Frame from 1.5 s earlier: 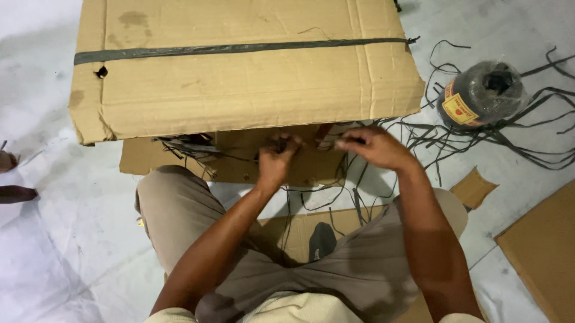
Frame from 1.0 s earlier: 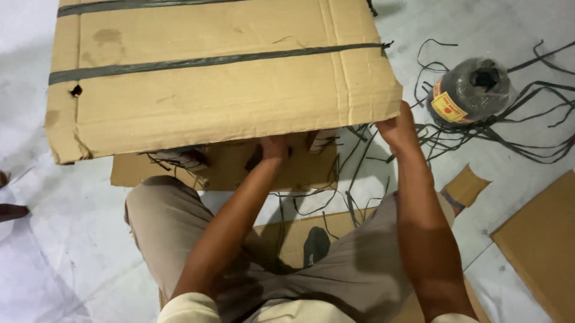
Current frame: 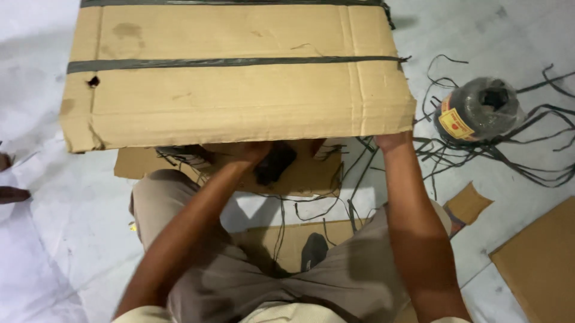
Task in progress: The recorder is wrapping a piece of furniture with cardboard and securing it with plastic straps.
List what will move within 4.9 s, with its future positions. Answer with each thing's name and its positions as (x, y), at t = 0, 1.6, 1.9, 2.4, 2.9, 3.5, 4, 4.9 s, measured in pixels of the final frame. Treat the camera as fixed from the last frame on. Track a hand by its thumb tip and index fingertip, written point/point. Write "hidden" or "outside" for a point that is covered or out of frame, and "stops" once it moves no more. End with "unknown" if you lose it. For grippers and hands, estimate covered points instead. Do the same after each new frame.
left hand: (239, 143)/(243, 141) outside outside outside outside outside outside (116, 4)/(118, 1)
right hand: (382, 94)/(381, 77) (411, 22)/(406, 25) (410, 15)/(408, 17) (409, 6)/(408, 10) outside outside outside outside

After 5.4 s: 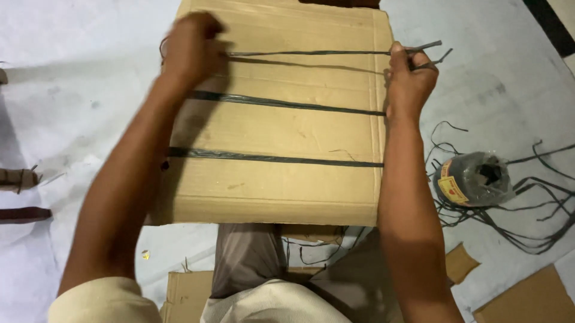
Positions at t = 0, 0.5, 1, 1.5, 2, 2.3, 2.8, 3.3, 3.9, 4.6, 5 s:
dark grey plastic strap: (301, 53) (286, 65) (287, 66) (286, 64) (284, 65) (282, 64) (283, 61) (283, 63) (280, 73) (273, 72) (275, 73)
left hand: (222, 42)/(221, 29) (378, 63)/(378, 62) (384, 60)/(381, 65) (384, 60)/(381, 65) (391, 64)/(385, 64) (379, 65)/(387, 52) (385, 63)/(388, 55) (397, 74)/(406, 57) (386, 54)/(379, 61) (391, 46)/(386, 59) (377, 35)/(391, 42)
right hand: (397, 43)/(395, 56) (399, 46)/(407, 49) (428, 52)/(429, 54) (407, 48)/(406, 52) (389, 63)/(393, 60) (395, 59)/(399, 57) (394, 60)/(397, 66) (400, 59)/(393, 74) (396, 63)/(395, 73) (388, 78)/(393, 79) (392, 66)/(393, 87)

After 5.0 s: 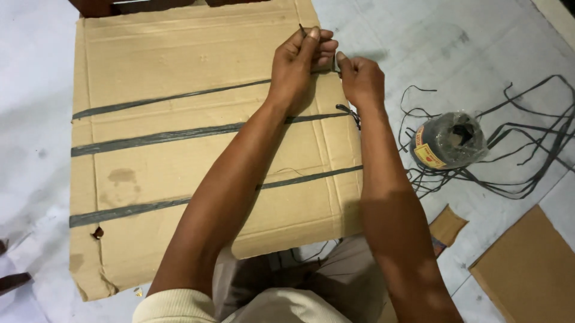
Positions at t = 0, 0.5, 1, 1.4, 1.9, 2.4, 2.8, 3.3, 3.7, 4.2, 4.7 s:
left hand: (312, 31)/(328, 34) (325, 40)/(339, 49) (325, 61)/(331, 35) (326, 64)/(326, 66) (330, 60)/(330, 58) (326, 58)/(332, 51) (333, 63)/(330, 62) (331, 62)/(325, 65) (330, 61)/(326, 61) (322, 46)/(322, 44) (190, 99)/(201, 84)
right hand: (339, 55)/(346, 76) (340, 65)/(334, 61) (334, 62)/(330, 72) (338, 61)/(338, 71) (339, 64)/(337, 65) (341, 63)/(337, 68) (347, 60)/(341, 67) (342, 63)/(340, 73) (346, 72)/(348, 72) (328, 38)/(329, 44) (318, 45)/(324, 52)

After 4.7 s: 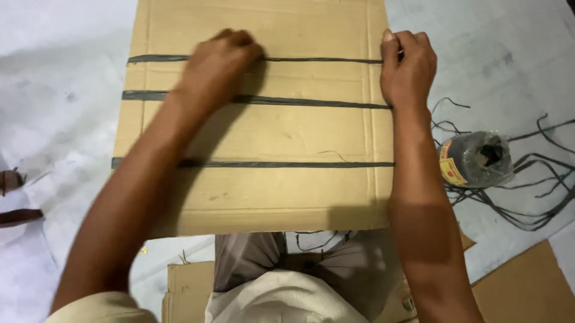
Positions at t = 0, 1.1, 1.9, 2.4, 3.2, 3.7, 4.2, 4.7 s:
dark grey plastic strap: (274, 59) (259, 61) (258, 62) (267, 61) (262, 50) (267, 64) (268, 58) (268, 58)
left hand: (244, 66)/(259, 53) (149, 86)/(145, 69) (125, 65)/(125, 57) (156, 65)/(161, 60) (126, 40)/(131, 35) (165, 61)/(139, 46) (140, 46)/(123, 33) (130, 41)/(132, 42)
right hand: (389, 34)/(391, 43) (389, 41)/(389, 48) (389, 41)/(391, 44) (388, 43)/(390, 45) (388, 44)/(390, 45) (393, 42)/(394, 49) (388, 43)/(396, 51) (398, 36)/(401, 50)

